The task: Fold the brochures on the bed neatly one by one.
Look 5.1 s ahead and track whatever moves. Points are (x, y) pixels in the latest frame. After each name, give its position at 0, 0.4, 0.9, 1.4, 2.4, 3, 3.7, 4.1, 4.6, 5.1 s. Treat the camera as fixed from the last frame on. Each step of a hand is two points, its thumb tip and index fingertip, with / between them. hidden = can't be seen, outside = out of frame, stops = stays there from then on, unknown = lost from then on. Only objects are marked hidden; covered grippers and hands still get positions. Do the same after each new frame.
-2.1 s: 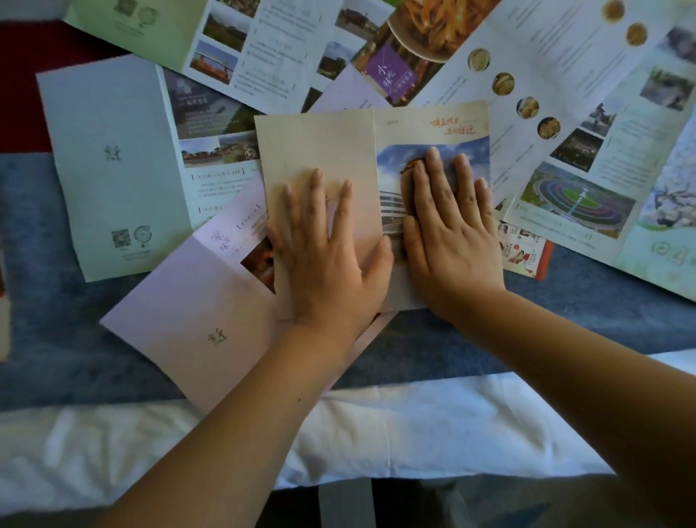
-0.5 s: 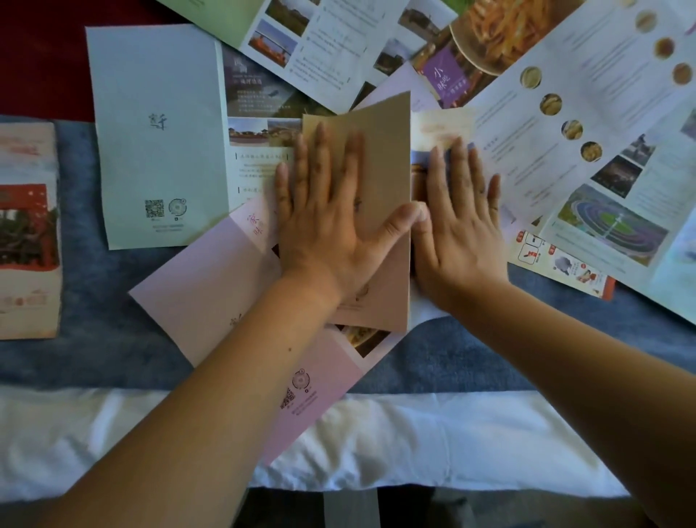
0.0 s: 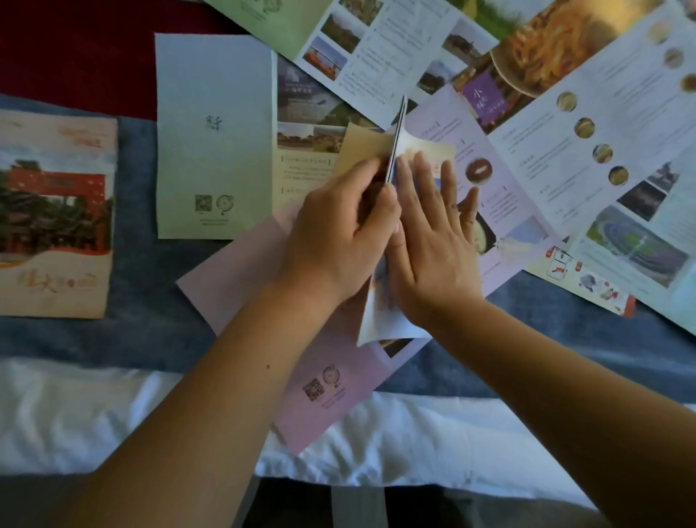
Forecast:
beige brochure with brown jar cover: (396, 223) (278, 210) (265, 230) (199, 213) (73, 212) (97, 211) (62, 221) stops
pink food brochure with crab cover: (506, 180) (506, 180) (506, 180) (506, 180) (506, 180) (506, 180) (506, 180) (518, 172) (494, 183) (499, 228)
left hand: (388, 183)/(395, 165) (216, 183)/(190, 101) (249, 233)/(234, 187) (127, 223)/(132, 181) (97, 277)/(64, 209) (121, 270)/(90, 208) (299, 311)/(280, 259) (371, 296)/(304, 231) (457, 192)/(438, 128) (554, 192)/(556, 134)
right hand: (394, 212)/(406, 158) (287, 218)/(292, 156) (263, 240)/(266, 185) (206, 239)/(204, 180) (94, 242)/(54, 171) (104, 237)/(64, 170) (344, 277)/(340, 219) (398, 303)/(400, 239) (399, 294)/(413, 235) (370, 271)/(406, 215)

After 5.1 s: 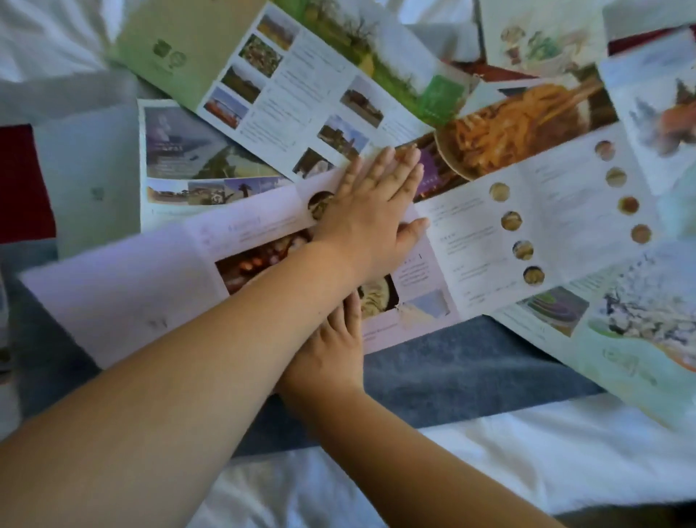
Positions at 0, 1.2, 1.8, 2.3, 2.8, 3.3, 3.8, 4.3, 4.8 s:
pink food brochure with crab cover: (430, 234) (453, 230) (453, 224) (445, 226) (441, 225) (434, 219) (425, 218) (432, 219) (478, 215)
left hand: (423, 215)/(415, 157) (200, 292)/(156, 247) (155, 295)/(120, 250) (149, 297)/(130, 250) (166, 301)/(133, 256) (201, 305)/(158, 263) (220, 306)/(180, 257) (326, 287)/(290, 230) (401, 254)/(356, 201)
right hand: (265, 332)/(291, 268) (311, 285)/(326, 220) (247, 280)/(261, 213) (228, 285)/(239, 221) (229, 299)/(236, 241) (269, 293)/(257, 244) (359, 274)/(364, 220) (388, 278)/(405, 218) (444, 268)/(463, 206)

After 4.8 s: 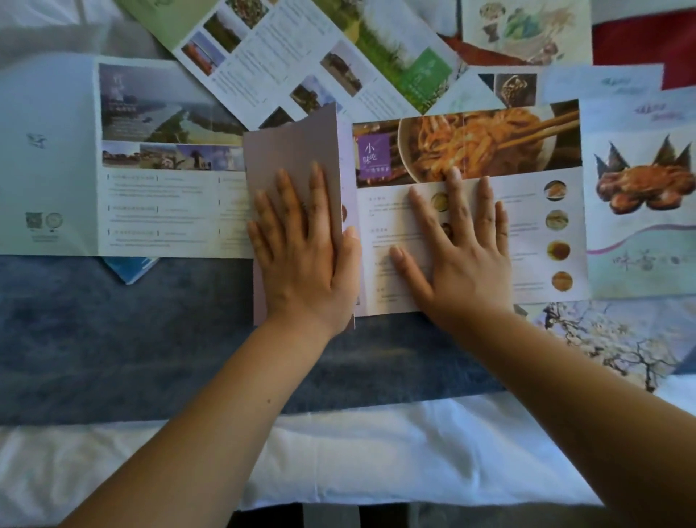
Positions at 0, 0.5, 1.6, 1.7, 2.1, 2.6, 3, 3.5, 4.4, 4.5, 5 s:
pink food brochure with crab cover: (462, 207) (463, 211) (258, 247) (252, 247) (269, 247) (308, 244) (336, 241) (364, 237) (376, 237) (375, 236) (337, 243)
left hand: (347, 225)/(309, 170) (355, 237)/(327, 182) (148, 282)/(101, 239) (143, 282)/(104, 235) (189, 282)/(146, 228) (255, 275)/(198, 216) (305, 278)/(240, 214) (353, 268)/(293, 202) (377, 257)/(322, 205) (378, 257)/(323, 205) (332, 275)/(321, 224)
right hand: (399, 247)/(423, 185) (394, 249)/(413, 191) (234, 287)/(259, 221) (234, 285)/(259, 222) (245, 270)/(270, 214) (340, 258)/(361, 196) (390, 244)/(390, 194) (394, 246)/(420, 189) (407, 241)/(420, 191) (408, 242)/(419, 190) (336, 261)/(343, 206)

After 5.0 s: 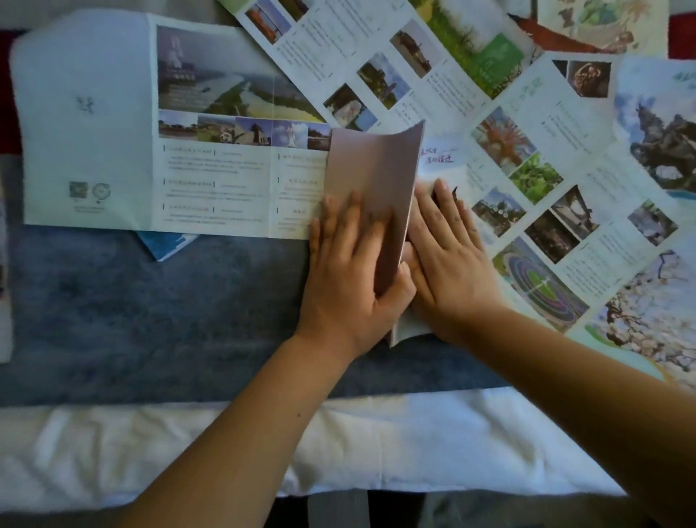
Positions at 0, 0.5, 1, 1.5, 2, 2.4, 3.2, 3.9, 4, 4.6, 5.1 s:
pink food brochure with crab cover: (405, 226) (249, 212) (245, 224) (221, 240) outside outside (12, 248) outside outside stops
green and tan brochure with blossom cover: (457, 120) (457, 120) (457, 120) (457, 120) (457, 120) (457, 120) (457, 120) (457, 120) (457, 120) (466, 144) (459, 167)
left hand: (402, 259)/(386, 207) (181, 248)/(165, 203) (222, 275)/(193, 223) (193, 289)/(176, 242) outside outside (12, 305)/outside outside outside (309, 194)/(296, 132) (363, 216)/(327, 153)
right hand: (403, 245)/(411, 189) (252, 268)/(244, 212) (246, 272)/(243, 218) (216, 298)/(204, 238) (2, 321)/outside outside (8, 270)/outside outside outside (388, 191)/(426, 141) (409, 255)/(420, 199)

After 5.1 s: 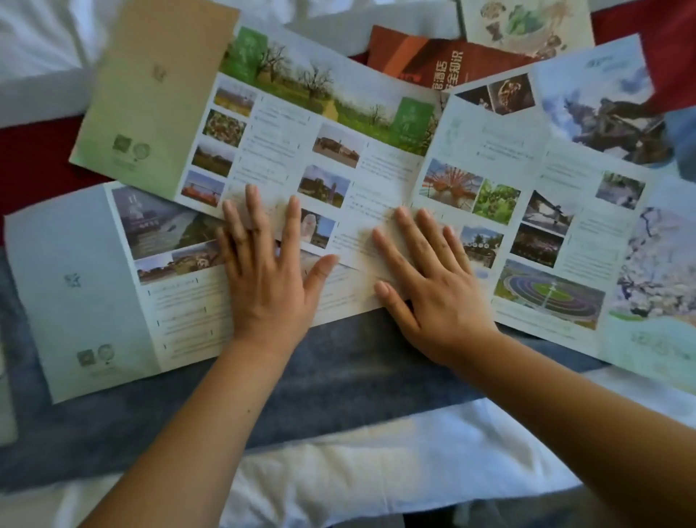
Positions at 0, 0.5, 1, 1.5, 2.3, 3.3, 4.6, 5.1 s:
green and tan brochure with blossom cover: (419, 185) (399, 211) (366, 198) (323, 166) (400, 217) (299, 236) (329, 230) (364, 224)
light blue brochure with horse statue cover: (207, 278) (207, 278) (207, 278) (207, 278) (207, 278) (161, 351) (84, 291) (109, 281)
left hand: (331, 251)/(287, 196) (235, 227)/(207, 179) (197, 250)/(181, 206) (200, 250)/(195, 223) (191, 260)/(195, 226) (118, 285)/(96, 239) (183, 271)/(147, 219) (220, 263)/(190, 209)
right hand: (382, 281)/(384, 226) (389, 320)/(377, 262) (388, 317)/(373, 257) (274, 243)/(268, 183) (316, 282)/(286, 248) (227, 292)/(237, 230) (288, 265)/(291, 215) (392, 250)/(402, 190)

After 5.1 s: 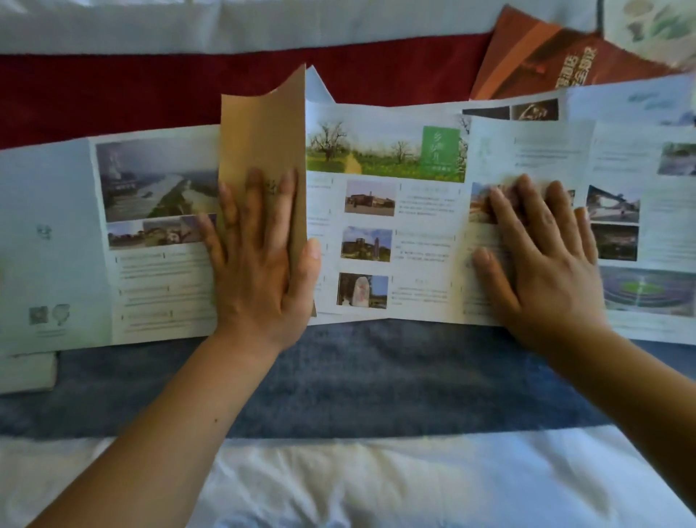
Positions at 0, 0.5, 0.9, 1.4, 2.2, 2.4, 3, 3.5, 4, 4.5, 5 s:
green and tan brochure with blossom cover: (462, 218) (535, 221) (593, 228) (569, 234) (318, 263) (320, 263) (333, 269) (372, 263) (397, 260) (442, 251) (440, 249)
light blue brochure with horse statue cover: (185, 234) (263, 226) (322, 216) (309, 217) (326, 145) stops
left hand: (309, 233)/(282, 171) (402, 237)/(380, 169) (462, 240)/(450, 180) (428, 259)/(420, 200) (185, 308)/(168, 257) (205, 311)/(174, 257) (268, 334)/(224, 252) (335, 330)/(266, 248) (384, 325)/(309, 240) (455, 304)/(415, 228) (448, 287)/(414, 229)
right hand: (484, 251)/(504, 189) (483, 245)/(511, 185) (489, 243)/(515, 186) (459, 262)/(477, 200) (346, 315)/(358, 248) (343, 312)/(354, 247) (344, 313)/(355, 248) (400, 295)/(420, 233) (443, 296)/(460, 231) (499, 262)/(524, 204) (498, 259)/(525, 202)

